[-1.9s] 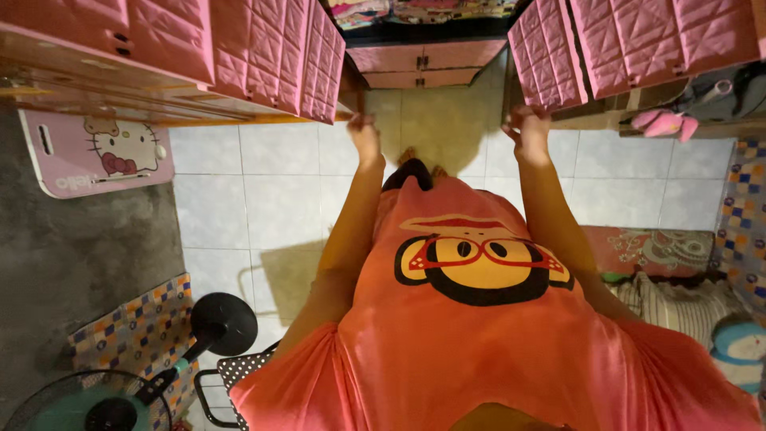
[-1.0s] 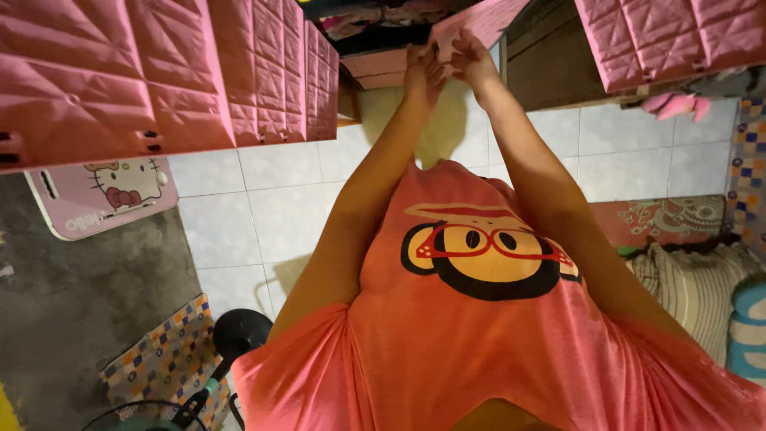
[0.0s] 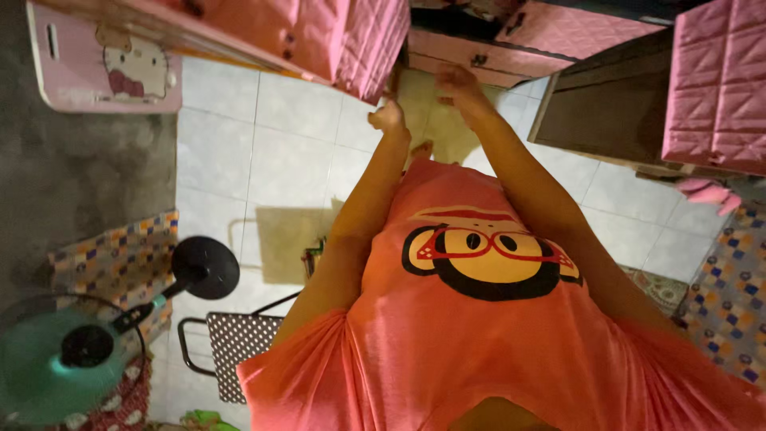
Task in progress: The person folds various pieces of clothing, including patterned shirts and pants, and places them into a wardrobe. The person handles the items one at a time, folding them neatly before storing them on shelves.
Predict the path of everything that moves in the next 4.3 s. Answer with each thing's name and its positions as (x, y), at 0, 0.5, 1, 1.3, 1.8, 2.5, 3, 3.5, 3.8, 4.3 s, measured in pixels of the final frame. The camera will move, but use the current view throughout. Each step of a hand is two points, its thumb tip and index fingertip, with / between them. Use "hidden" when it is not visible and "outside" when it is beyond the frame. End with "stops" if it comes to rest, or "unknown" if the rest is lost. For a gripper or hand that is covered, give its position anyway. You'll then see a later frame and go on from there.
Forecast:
pink quilted wardrobe door: (383, 50) (432, 46) (449, 6) (453, 4) stops
pink quilted wardrobe door: (718, 84) (718, 84) (718, 84) (718, 84) (718, 84) (708, 108) (633, 20) outside outside outside
left hand: (394, 91)/(380, 106) (438, 108)/(441, 91) (495, 30)/(492, 1) (502, 28)/outside (529, 17)/outside (597, 73)/(601, 67) (521, 46)/(549, 65) outside outside outside
right hand: (443, 83)/(439, 69) (454, 100)/(458, 99) (502, 26)/(497, 18) (508, 32)/(509, 24) (531, 3)/(527, 4) (590, 132)/(619, 118) (597, 59)/(600, 51) outside outside outside

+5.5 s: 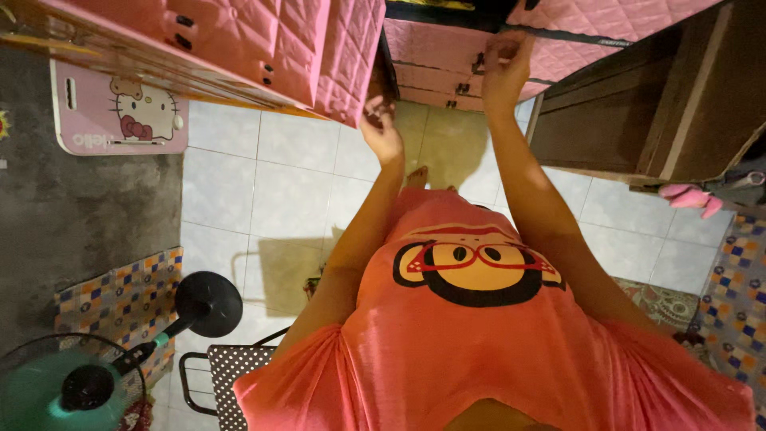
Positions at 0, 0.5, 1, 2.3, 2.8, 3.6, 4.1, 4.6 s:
pink quilted wardrobe door: (604, 17) (604, 17) (603, 19) outside stops
pink quilted wardrobe door: (349, 60) (449, 24) outside outside stops
left hand: (385, 109)/(379, 101) (455, 71)/(458, 60) (487, 18)/(480, 18) (479, 41)/(480, 51) (606, 64)/(618, 37) outside outside outside
right hand: (494, 42)/(502, 36) (485, 81)/(491, 63) (505, 25)/(512, 30) (494, 42)/(497, 39) (651, 50)/(687, 40) outside outside outside

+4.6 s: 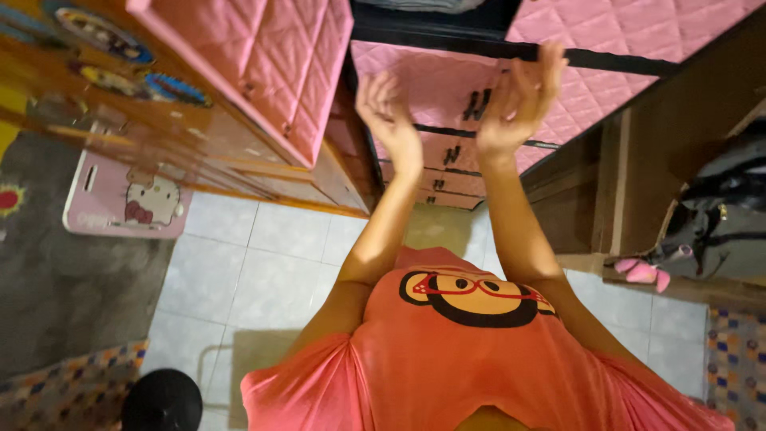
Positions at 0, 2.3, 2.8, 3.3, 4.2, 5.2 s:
pink quilted wardrobe door: (622, 26) (624, 46) hidden hidden hidden hidden
pink quilted wardrobe door: (263, 62) (408, 18) hidden hidden hidden hidden
left hand: (394, 93)/(365, 73) (510, 32)/(508, 22) (474, 96)/(469, 86) (476, 109)/(469, 106) (443, 146)/(448, 134) (447, 181)/(455, 156)
right hand: (509, 75)/(513, 57) (517, 28)/(547, 14) (494, 96)/(502, 93) (491, 71)/(496, 79) (488, 145)/(484, 137) (453, 176)/(463, 155)

